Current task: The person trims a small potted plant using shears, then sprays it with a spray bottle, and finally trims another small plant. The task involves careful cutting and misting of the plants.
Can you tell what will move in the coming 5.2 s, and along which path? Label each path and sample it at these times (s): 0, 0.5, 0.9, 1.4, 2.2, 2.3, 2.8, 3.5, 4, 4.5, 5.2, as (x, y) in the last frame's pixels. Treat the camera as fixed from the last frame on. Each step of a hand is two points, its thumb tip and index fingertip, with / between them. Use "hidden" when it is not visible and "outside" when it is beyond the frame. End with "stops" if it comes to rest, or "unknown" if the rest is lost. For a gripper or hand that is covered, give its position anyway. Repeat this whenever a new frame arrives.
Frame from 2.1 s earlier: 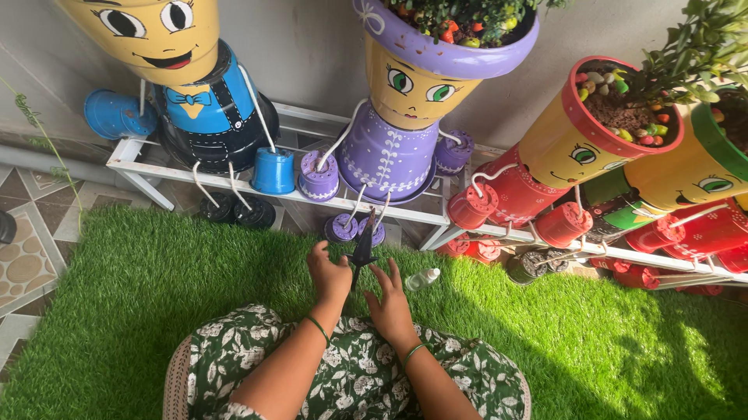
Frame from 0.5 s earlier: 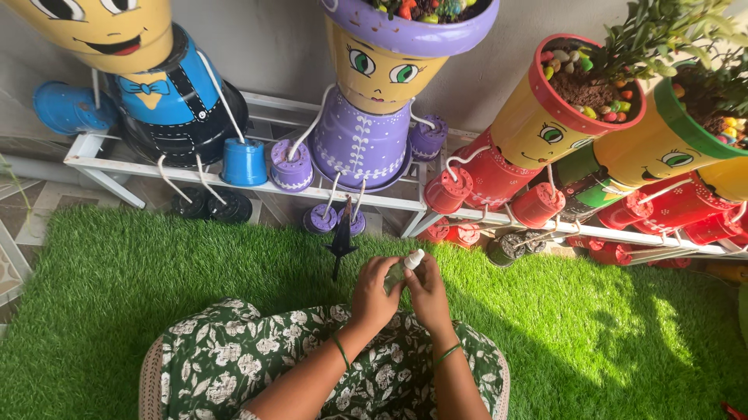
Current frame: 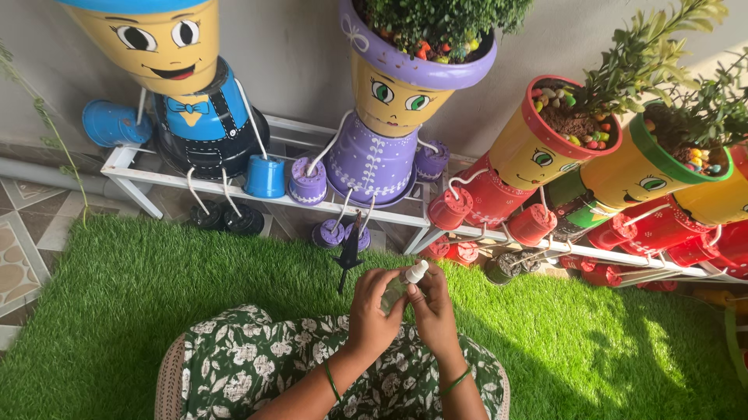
small clear spray bottle with white nozzle: (406, 281) (421, 223) (462, 135) (523, 96) (540, 62) (545, 59) (564, 52) (591, 42) (609, 28) (631, 10) (598, 30)
left hand: (405, 297)/(398, 270) (420, 241)/(419, 198) (455, 155)/(472, 97) (470, 91)/(494, 48) (465, 70)/outside (465, 70)/outside (461, 75)/(492, 6) (485, 63)/outside (472, 68)/(521, 10) (476, 68)/(519, 15) (464, 64)/outside
right hand: (410, 287)/(418, 265) (429, 237)/(466, 182) (470, 141)/(529, 73) (524, 77)/outside (509, 39)/outside (513, 33)/outside (532, 28)/outside (558, 24)/outside (576, 10)/outside outside (569, 13)/outside

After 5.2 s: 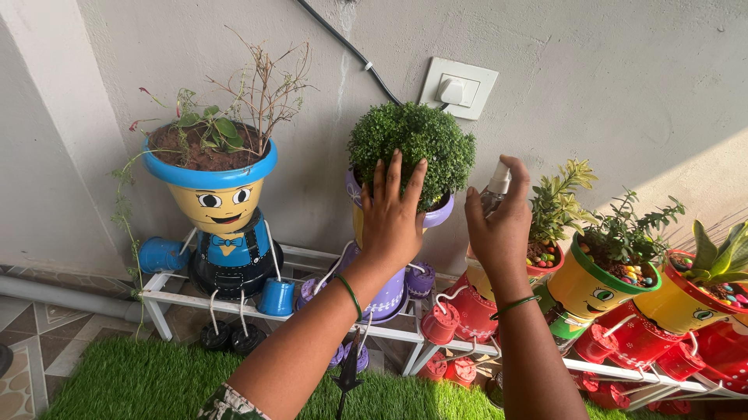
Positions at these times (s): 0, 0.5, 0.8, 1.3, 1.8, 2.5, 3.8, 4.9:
small clear spray bottle with white nozzle: (490, 203) (471, 205) (459, 188) (475, 177) (500, 184) (498, 191) (465, 212) (449, 204)
left hand: (420, 216)/(423, 159) (421, 223)/(426, 170) (425, 225)/(431, 174) (423, 229)/(432, 180) (429, 222)/(449, 176) (429, 228)/(448, 187) (416, 226)/(416, 174) (404, 223)/(391, 166)
right hand: (473, 193)/(505, 160) (450, 191)/(481, 157) (437, 178)/(467, 137) (454, 164)/(488, 124) (481, 173)/(516, 138) (479, 179)/(510, 145) (445, 206)/(474, 166) (429, 196)/(455, 155)

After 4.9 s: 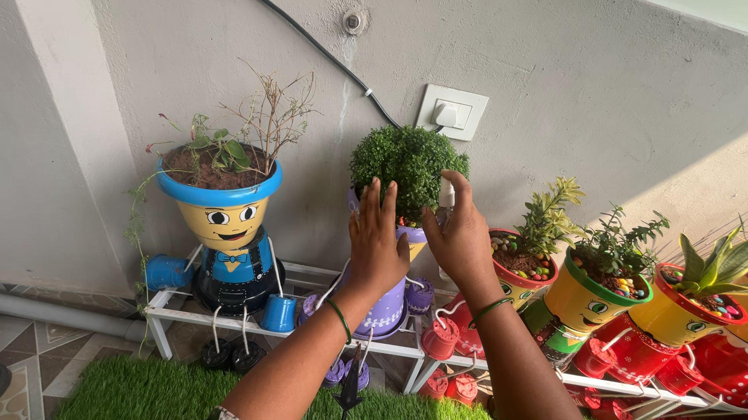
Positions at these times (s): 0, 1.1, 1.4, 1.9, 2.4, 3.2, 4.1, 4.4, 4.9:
small clear spray bottle with white nozzle: (445, 218) (451, 163) (452, 161) (464, 166) (475, 181) (495, 209) (479, 227) (468, 233) (451, 236)
left hand: (404, 237)/(390, 184) (408, 233)/(393, 184) (407, 235)/(392, 185) (411, 232)/(409, 175) (421, 237)/(430, 192) (418, 245)/(424, 194) (419, 254)/(433, 208) (413, 256)/(428, 212) (409, 250)/(405, 200)
right hand: (427, 211)/(450, 173) (436, 160)/(452, 119) (440, 157)/(452, 116) (451, 163)/(467, 123) (462, 175)/(481, 137) (481, 199)/(511, 170) (464, 217)/(487, 188) (452, 223)/(476, 190) (434, 228)/(456, 193)

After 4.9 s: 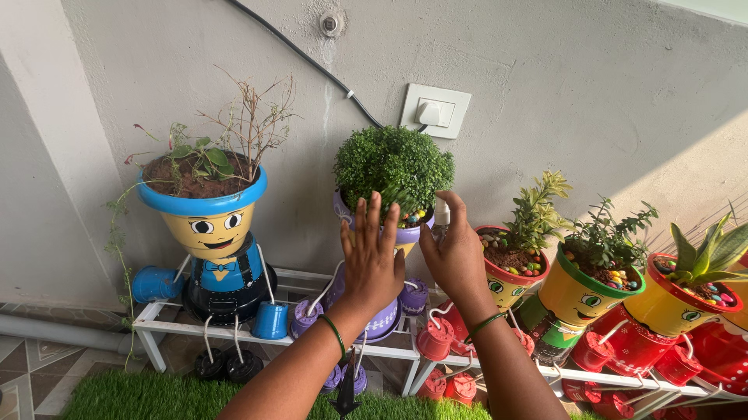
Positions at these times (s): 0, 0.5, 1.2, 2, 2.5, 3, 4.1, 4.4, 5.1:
small clear spray bottle with white nozzle: (441, 237) (426, 220) (416, 188) (432, 175) (445, 180) (445, 209) (448, 231) (442, 234) (457, 233)
left hand: (400, 252)/(393, 203) (384, 253)/(370, 202) (363, 222)/(351, 163) (365, 224)/(369, 179) (365, 225)/(369, 176) (371, 235)/(374, 168) (372, 238)/(382, 206) (374, 238)/(382, 206) (400, 239)/(424, 213)
right hand: (424, 229)/(444, 193) (408, 214)/(429, 176) (401, 181)/(418, 139) (416, 167)/(441, 128) (430, 170)/(455, 134) (428, 199)/(451, 163) (433, 223)/(453, 187) (426, 225)/(445, 189) (443, 227)/(467, 193)

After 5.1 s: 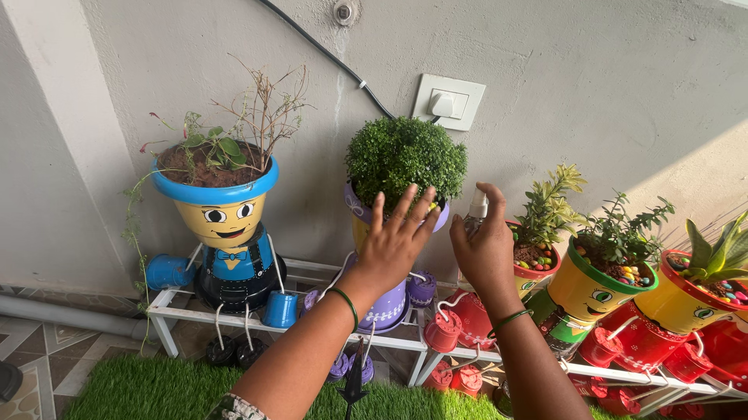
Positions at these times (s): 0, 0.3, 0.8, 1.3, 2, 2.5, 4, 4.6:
small clear spray bottle with white nozzle: (472, 228) (461, 241) (460, 228) (468, 227) (483, 218) (476, 210) (470, 166) (485, 171)
left hand: (412, 232)/(438, 206) (412, 240)/(427, 215) (411, 243)/(427, 217) (412, 244)/(427, 217) (429, 234)/(439, 199) (421, 215)/(394, 169) (432, 208)/(419, 160) (432, 213)/(434, 165)
right hand: (458, 221)/(483, 186) (445, 232)/(469, 200) (445, 218)/(471, 188) (456, 216)/(479, 188) (472, 207)/(497, 181) (462, 200)/(486, 170) (454, 157)/(477, 117) (471, 162)/(494, 123)

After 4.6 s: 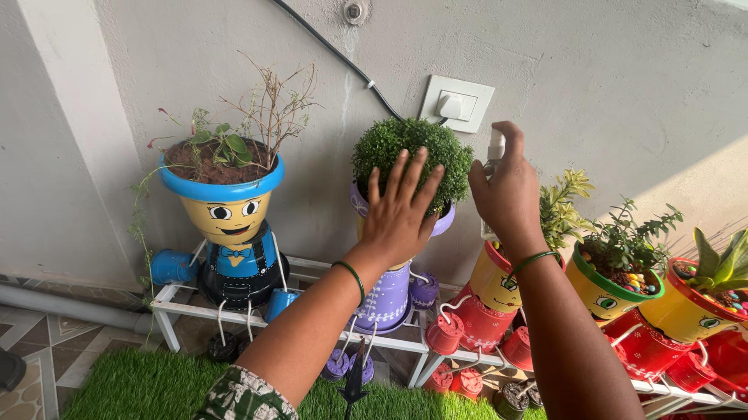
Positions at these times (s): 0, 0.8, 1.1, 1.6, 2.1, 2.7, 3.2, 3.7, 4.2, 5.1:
small clear spray bottle with white nozzle: (491, 175) (498, 207) (498, 216) (494, 220) (473, 218) (473, 212) (463, 215) (446, 212) (434, 187) (470, 180)
left hand: (436, 216)/(440, 168) (431, 221)/(436, 188) (440, 237)/(451, 213) (428, 236)/(430, 199) (426, 247)/(432, 213) (425, 248)/(435, 213) (425, 249)/(431, 207) (408, 240)/(391, 192) (416, 207)/(391, 165) (431, 220)/(414, 167)
right hand: (477, 165)/(501, 127) (482, 199)/(504, 162) (482, 208)/(502, 175) (480, 213)/(499, 179) (456, 210)/(477, 175) (457, 205)/(476, 169) (447, 207)/(465, 170) (430, 205)/(445, 167) (422, 181)/(435, 140) (457, 170)/(479, 132)

